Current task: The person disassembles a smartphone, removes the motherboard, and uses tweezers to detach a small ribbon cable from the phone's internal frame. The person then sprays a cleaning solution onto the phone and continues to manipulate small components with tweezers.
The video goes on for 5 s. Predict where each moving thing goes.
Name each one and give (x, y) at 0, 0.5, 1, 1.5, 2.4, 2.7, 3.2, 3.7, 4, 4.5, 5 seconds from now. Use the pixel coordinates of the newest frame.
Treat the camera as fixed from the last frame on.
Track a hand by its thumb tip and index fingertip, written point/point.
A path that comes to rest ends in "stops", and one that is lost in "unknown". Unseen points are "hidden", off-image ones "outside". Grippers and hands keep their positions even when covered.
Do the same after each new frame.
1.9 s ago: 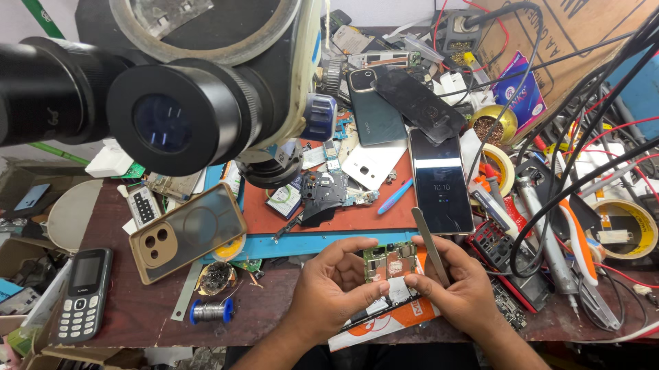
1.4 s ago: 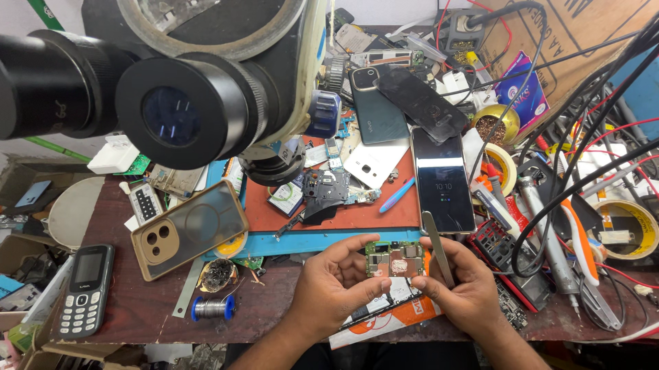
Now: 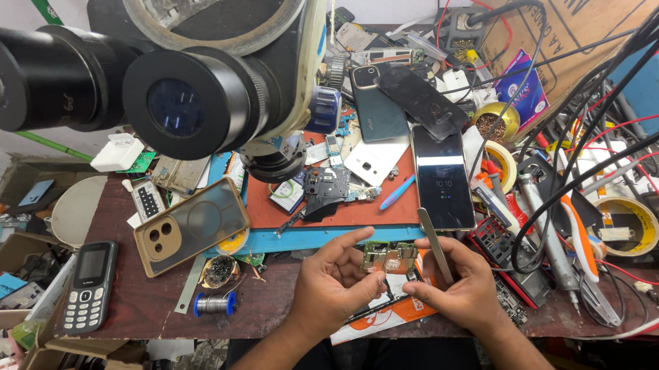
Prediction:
green phone motherboard: (390, 258) (400, 264) (365, 258) (382, 279) (398, 251) stops
curved metal tweezers: (436, 247) (444, 262) (447, 289) (447, 297) (474, 279) (474, 284) (474, 290) (474, 283) stops
left hand: (377, 278)/(370, 233) (403, 299)/(382, 227) (349, 261)/(379, 227) (363, 280)/(391, 237) (375, 268)/(379, 226) (368, 258)/(377, 226) (370, 252)/(386, 270) (364, 247)/(382, 263) (365, 247)/(385, 261) stops
right hand: (408, 288)/(418, 244) (414, 294)/(433, 251) (411, 290)/(444, 279) (397, 304)/(442, 295) (416, 273)/(459, 279) (414, 275)/(459, 281) (412, 282)/(457, 285) stops

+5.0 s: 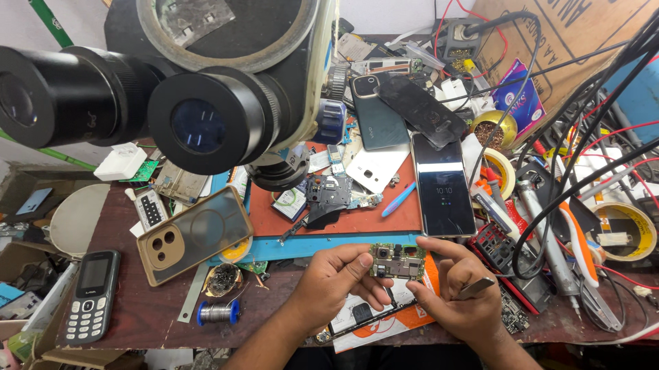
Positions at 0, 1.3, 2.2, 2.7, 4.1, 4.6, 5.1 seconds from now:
green phone motherboard: (397, 261) (398, 261) (398, 262) (401, 261) (318, 186) stops
curved metal tweezers: (473, 289) (474, 292) (475, 291) (477, 295) (484, 265) (475, 280) (479, 280)
opened smartphone frame with battery: (364, 304) (364, 304) (364, 304) (364, 304) (368, 288) (375, 296) (379, 296)
left hand: (367, 254)/(387, 264) (367, 255)/(387, 264) (368, 257)/(389, 261) (369, 259)/(389, 255) (383, 327)/(362, 256) (375, 337)/(381, 266) (378, 338)/(385, 252)
right hand: (414, 287)/(457, 289) (414, 285)/(457, 289) (414, 287)/(459, 290) (418, 283)/(460, 290) (470, 254)/(458, 247) (451, 260)/(448, 247) (456, 261)/(455, 247)

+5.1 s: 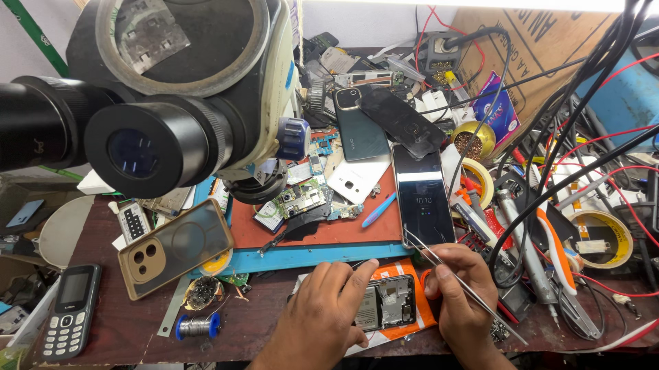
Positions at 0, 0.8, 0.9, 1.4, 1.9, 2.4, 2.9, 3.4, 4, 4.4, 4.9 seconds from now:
curved metal tweezers: (465, 289) (467, 289) (468, 287) (472, 293) (457, 298) (469, 302) (471, 309) (463, 308) (469, 310) (481, 309) (482, 313)
opened smartphone frame with battery: (364, 306) (363, 302) (362, 302) (367, 306) (365, 306) (360, 295) (359, 292) (359, 289) (360, 290) (362, 295) (345, 263)
left hand: (365, 348)/(371, 261) (365, 343)/(373, 292) (366, 343)/(374, 292) (368, 346)/(369, 299) (377, 339)/(373, 280) (383, 315)/(352, 271) (382, 312)/(348, 275) (380, 309)/(346, 265) (381, 311)/(345, 268) (371, 306)/(350, 287) (326, 258)/(331, 257)
right hand: (443, 270)/(441, 255) (444, 269)/(441, 254) (446, 270)/(441, 254) (455, 273)/(435, 258) (415, 282)/(425, 281) (441, 274)/(432, 262) (452, 281)/(441, 268) (431, 277)/(436, 262) (446, 277)/(436, 264) (463, 272)/(451, 259) (461, 274)/(452, 257)

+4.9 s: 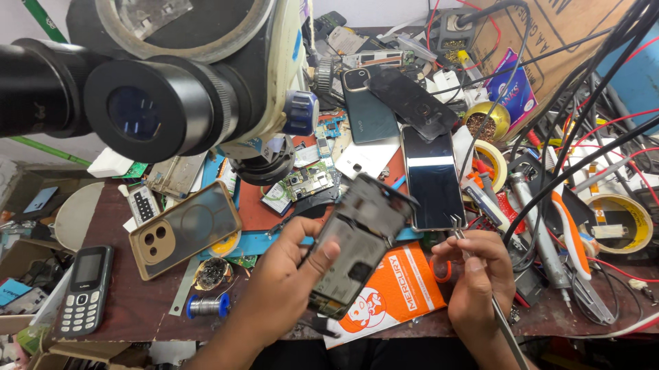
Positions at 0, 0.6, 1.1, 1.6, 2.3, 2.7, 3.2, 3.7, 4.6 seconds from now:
curved metal tweezers: (491, 298) (452, 307) (443, 310) (459, 287) (435, 318) (424, 313) (422, 319) (396, 331) (426, 313)
opened smartphone frame with battery: (353, 247) (343, 241) (327, 240) (344, 254) (352, 260) (359, 262) stops
left hand: (334, 242)/(339, 241) (322, 239)/(352, 218) (299, 238)/(344, 222) (294, 246)/(367, 239) (311, 245)/(375, 243) (316, 247)/(378, 244) (321, 248)/(384, 247) (316, 243)/(385, 249) (322, 245)/(385, 247)
right hand: (471, 259)/(461, 243) (423, 335)/(432, 299) (392, 299)/(432, 303) (416, 270)/(445, 277) (399, 309)/(396, 299) (383, 299)/(379, 289) (384, 303)/(380, 291) (370, 311)/(367, 305) (389, 310)/(392, 284)

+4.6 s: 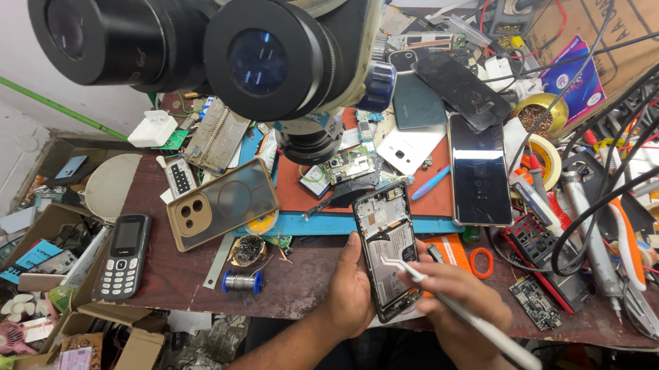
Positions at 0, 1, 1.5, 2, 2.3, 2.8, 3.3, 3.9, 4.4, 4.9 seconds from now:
curved metal tweezers: (455, 308) (468, 317) (470, 324) (430, 335) (455, 335) (455, 330) (440, 326) (447, 324) (461, 316) (444, 324)
left hand: (350, 232)/(414, 239) (355, 251)/(409, 238) (360, 257)/(403, 232) (358, 259)/(400, 231) (361, 260)/(403, 232) (357, 254)/(411, 236) (345, 247)/(417, 239) (344, 243)/(419, 244) (351, 248)/(422, 247) (343, 244)/(422, 246)
right hand: (416, 302)/(422, 276) (418, 296)/(429, 293) (419, 300)/(434, 299) (400, 313)/(418, 323) (420, 306)/(444, 316) (410, 306)/(428, 310) (397, 299)/(416, 307) (401, 302)/(425, 303) (405, 293)/(423, 296) (395, 293)/(417, 298)

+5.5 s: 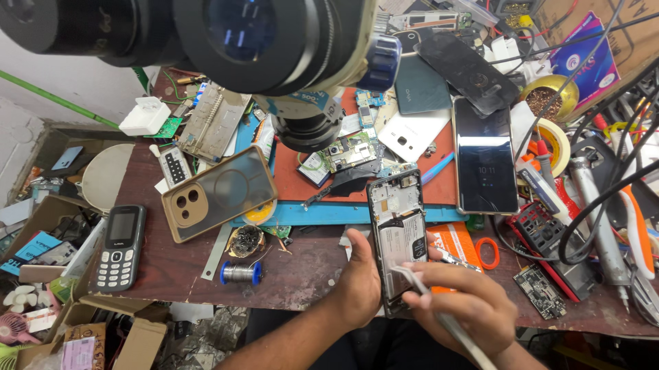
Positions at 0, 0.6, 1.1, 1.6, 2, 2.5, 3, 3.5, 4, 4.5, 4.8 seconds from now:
curved metal tweezers: (445, 321) (447, 303) (438, 311) (433, 311) (454, 324) (464, 312) (461, 309) (463, 309) (473, 316) (471, 288) (473, 290)
opened smartphone frame with battery: (398, 241) (395, 237) (394, 237) (393, 236) (392, 244) (390, 245) (392, 248) (393, 247) (396, 247) (396, 250) (388, 249)
left hand: (345, 232)/(428, 238) (374, 253)/(425, 270) (370, 262)/(422, 245) (373, 258)/(425, 245) (330, 233)/(420, 231) (332, 231)/(406, 205) (335, 239)/(407, 207) (340, 243)/(406, 206) (350, 249)/(409, 206) (345, 249)/(416, 214) (333, 239)/(409, 210)
right hand: (405, 294)/(425, 294) (398, 284)/(428, 297) (397, 286)/(429, 303) (395, 284)/(427, 301) (444, 296)/(418, 278) (402, 289)/(409, 281) (402, 290)/(415, 291) (404, 288)/(418, 293) (413, 296)/(421, 294) (417, 284)/(425, 276) (420, 288)/(429, 279)

